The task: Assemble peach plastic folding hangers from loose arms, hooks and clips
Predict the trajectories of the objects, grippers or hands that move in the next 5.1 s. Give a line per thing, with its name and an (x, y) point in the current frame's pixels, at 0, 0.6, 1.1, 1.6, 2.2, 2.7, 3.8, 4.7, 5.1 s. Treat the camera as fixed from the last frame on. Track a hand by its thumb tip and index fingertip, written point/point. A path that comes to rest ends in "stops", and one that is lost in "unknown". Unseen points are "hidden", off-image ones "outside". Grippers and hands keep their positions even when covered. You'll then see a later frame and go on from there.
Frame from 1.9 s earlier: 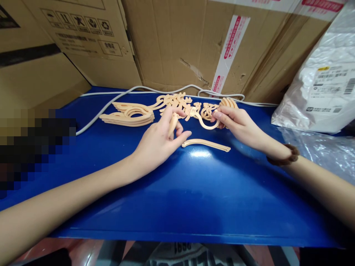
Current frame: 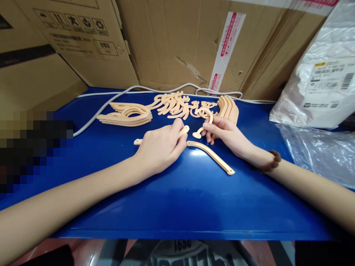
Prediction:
peach plastic hanger arm: (165, 137) (167, 140) (169, 139) (170, 139) (170, 137) (167, 137) (168, 135) (166, 144) (172, 147)
peach plastic hanger hook: (210, 119) (213, 118) (212, 118) (212, 117) (210, 119) (211, 121) (211, 121) (206, 118) (195, 116)
left hand: (184, 134)/(180, 135) (187, 139)/(179, 142) (187, 139)/(182, 142) (190, 138)/(185, 143) (190, 141)/(186, 144) (188, 141)/(186, 142) (187, 142)/(187, 139) (192, 140)/(192, 138) (197, 134)/(188, 138)
right hand: (202, 124)/(203, 131) (204, 125)/(205, 116) (204, 127)/(205, 113) (204, 127)/(202, 115) (203, 130)/(200, 116) (203, 130)/(200, 117) (203, 131)/(200, 115) (198, 140)/(197, 117) (195, 146)/(196, 143)

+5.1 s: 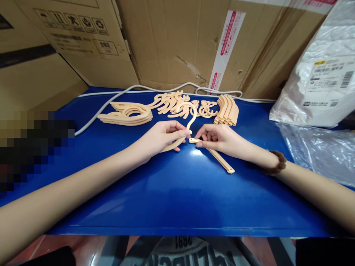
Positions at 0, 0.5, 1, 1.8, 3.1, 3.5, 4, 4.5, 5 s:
peach plastic hanger arm: (214, 152) (214, 145) (218, 141) (215, 140) (211, 145) (211, 146) (212, 147) stops
left hand: (197, 133)/(188, 137) (192, 134)/(192, 135) (192, 134)/(192, 134) (191, 132)/(191, 133) (192, 130)/(192, 133) (193, 134)/(193, 136) (192, 136)/(190, 140) stops
right hand: (195, 145)/(196, 142) (201, 141)/(204, 143) (211, 139)/(209, 142) (207, 124)/(212, 135) (195, 144)/(196, 144) (194, 145)/(195, 142) (194, 148)/(194, 146) (194, 148)/(195, 147) (194, 149)/(196, 149)

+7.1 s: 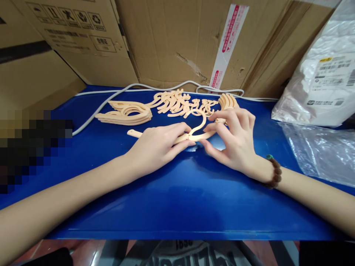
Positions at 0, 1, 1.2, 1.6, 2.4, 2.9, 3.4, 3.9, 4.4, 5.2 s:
peach plastic hanger arm: (161, 139) (195, 153) (195, 148) (198, 148) (200, 150) (201, 153) (203, 153) (204, 151) (210, 142) (209, 142)
peach plastic hanger hook: (204, 120) (196, 126) (197, 129) (201, 131) (203, 134) (204, 127) (206, 131) (209, 129) (217, 124) (215, 119)
peach plastic hanger arm: (211, 132) (203, 123) (199, 123) (203, 126) (203, 131) (208, 123) (211, 126) (214, 125) (221, 121) (221, 114)
small peach plastic clip: hidden hidden hidden hidden hidden hidden hidden (209, 78) (186, 130) (179, 139)
left hand: (192, 141)/(187, 138) (197, 155)/(195, 146) (195, 150)/(194, 144) (189, 148)/(195, 146) (186, 128)/(189, 127) (191, 109)/(187, 101) (192, 105)/(190, 105) (225, 84)/(209, 93) (189, 131)/(182, 139) (190, 145)/(179, 147)
right hand: (201, 139)/(208, 133) (204, 133)/(208, 136) (209, 131)/(208, 129) (214, 132)/(204, 128) (193, 156)/(193, 147) (196, 156)/(197, 154) (196, 156)/(197, 152) (196, 153)/(199, 151) (202, 143)/(202, 140) (198, 145)/(200, 140)

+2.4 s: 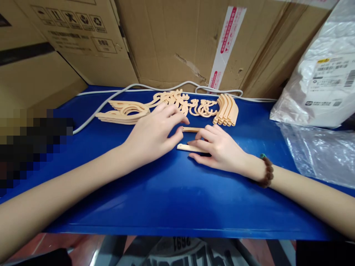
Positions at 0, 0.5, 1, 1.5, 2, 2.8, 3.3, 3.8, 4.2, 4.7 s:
peach plastic hanger arm: (197, 149) (197, 152) (199, 152) (201, 150) (207, 141) (206, 141) (205, 143) stops
peach plastic hanger hook: (200, 133) (201, 126) (203, 130) (205, 129) (213, 123) (211, 119) (208, 124) (207, 126) stops
peach plastic hanger arm: (200, 130) (205, 123) (208, 126) (210, 124) (218, 120) (217, 114) (213, 119) (211, 122) stops
small peach plastic clip: hidden hidden hidden (202, 78) (182, 129) (176, 138) (178, 143) (178, 145) stops
left hand: (183, 128)/(186, 126) (189, 109)/(185, 101) (190, 105)/(189, 105) (218, 84)/(204, 93) (186, 130)/(179, 138) (186, 144)/(176, 146) (186, 145)/(173, 144) (186, 146)/(172, 146) (182, 146)/(171, 147) (181, 147)/(172, 148)
right hand: (190, 155)/(190, 146) (192, 155)/(194, 153) (192, 155)/(194, 151) (192, 152)/(196, 150) (199, 142)/(199, 139) (195, 144)/(197, 140) (193, 147)/(201, 145) (193, 149)/(201, 148) stops

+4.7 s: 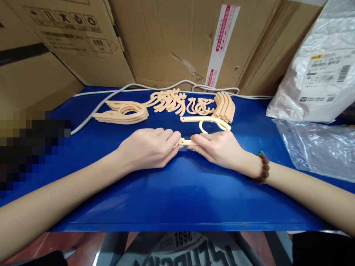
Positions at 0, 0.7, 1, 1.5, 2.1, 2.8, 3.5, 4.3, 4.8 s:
small peach plastic clip: (176, 144) (175, 144) (176, 144) (174, 144) (181, 148) (182, 150) (181, 151) (173, 143) (166, 133)
left hand: (178, 144)/(169, 145) (179, 144)/(169, 146) (179, 144)/(168, 146) (180, 144)/(171, 145) (185, 147)/(175, 149) (188, 150)/(176, 150) (184, 152)/(176, 150) (179, 146)/(167, 149) (182, 141)/(161, 141)
right hand: (190, 147)/(198, 145) (189, 147)/(198, 146) (189, 146)/(198, 146) (191, 144)/(196, 142) (188, 148)/(192, 146) (188, 149)/(194, 151) (189, 149)/(192, 151) (191, 146)/(194, 144) (192, 145)/(195, 142)

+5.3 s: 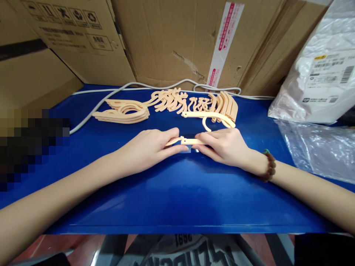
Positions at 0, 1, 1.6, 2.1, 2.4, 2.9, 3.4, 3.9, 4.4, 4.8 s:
peach plastic hanger arm: (204, 142) (202, 145) (203, 146) (202, 145) (202, 145) (202, 144) (203, 145) (203, 142) (205, 151) (208, 156)
peach plastic hanger hook: (205, 120) (201, 126) (201, 125) (201, 124) (201, 125) (202, 124) (201, 125) (204, 123) (207, 138) (215, 125)
peach plastic hanger arm: (209, 115) (204, 122) (203, 121) (205, 120) (205, 121) (205, 119) (204, 120) (207, 118) (208, 132) (221, 120)
small peach plastic clip: (173, 141) (178, 146) (178, 147) (174, 148) (174, 149) (174, 148) (175, 148) (176, 144) (177, 150) (176, 153)
left hand: (188, 147)/(168, 148) (184, 147)/(170, 147) (182, 148)/(170, 149) (181, 148)/(171, 149) (180, 148)/(170, 150) (180, 148)/(170, 149) (182, 148)/(170, 149) (182, 144)/(171, 146) (183, 149)/(174, 151) (179, 152)/(179, 153)
right hand: (195, 146)/(199, 144) (193, 150)/(194, 146) (193, 151)/(196, 147) (192, 148)/(198, 146) (192, 149)/(197, 146) (193, 147)/(199, 145) (193, 147)/(198, 145) (207, 147)/(210, 141) (218, 144)/(214, 139) (226, 134)/(222, 128)

